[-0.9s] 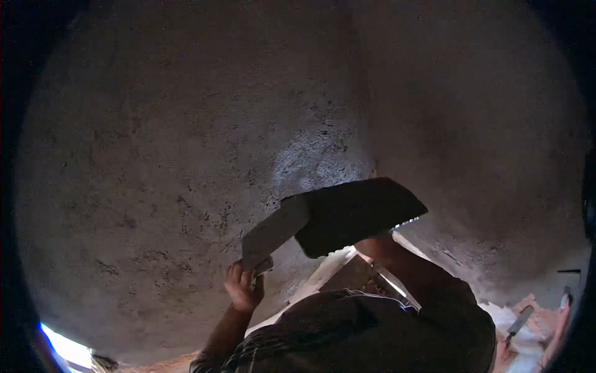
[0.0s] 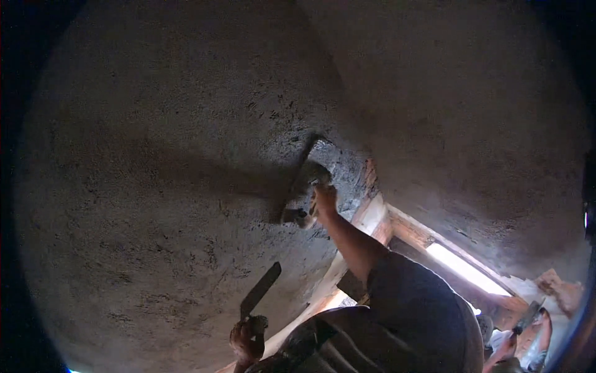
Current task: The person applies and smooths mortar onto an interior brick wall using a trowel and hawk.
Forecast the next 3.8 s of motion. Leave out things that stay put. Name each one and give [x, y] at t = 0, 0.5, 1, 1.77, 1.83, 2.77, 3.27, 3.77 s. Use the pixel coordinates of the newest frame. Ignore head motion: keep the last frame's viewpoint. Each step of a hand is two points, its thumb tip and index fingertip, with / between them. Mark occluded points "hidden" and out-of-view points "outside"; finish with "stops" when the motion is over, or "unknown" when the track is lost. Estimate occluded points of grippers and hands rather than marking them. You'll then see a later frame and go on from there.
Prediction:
large rectangular plastering float: [310, 184] [327, 164] [250, 183] [366, 188] [376, 179] [443, 175] [343, 157] [458, 246]
narrow steel mason's trowel: [260, 292] [260, 293] [249, 285] [235, 258] [228, 254] [225, 212] [221, 203] [226, 185]
left hand: [260, 329]/[252, 321] [262, 333]/[256, 325] [259, 329]/[253, 320] [233, 308]/[234, 301] [227, 299]/[228, 290] [215, 249]/[210, 237] [208, 239]/[207, 231] [222, 216]/[218, 209]
right hand: [319, 180]/[316, 182] [326, 169]/[326, 171] [270, 192]/[271, 194] [377, 185]/[377, 185] [391, 176]/[391, 175] [439, 203]/[446, 192] [334, 175]/[341, 179] [443, 263]/[452, 259]

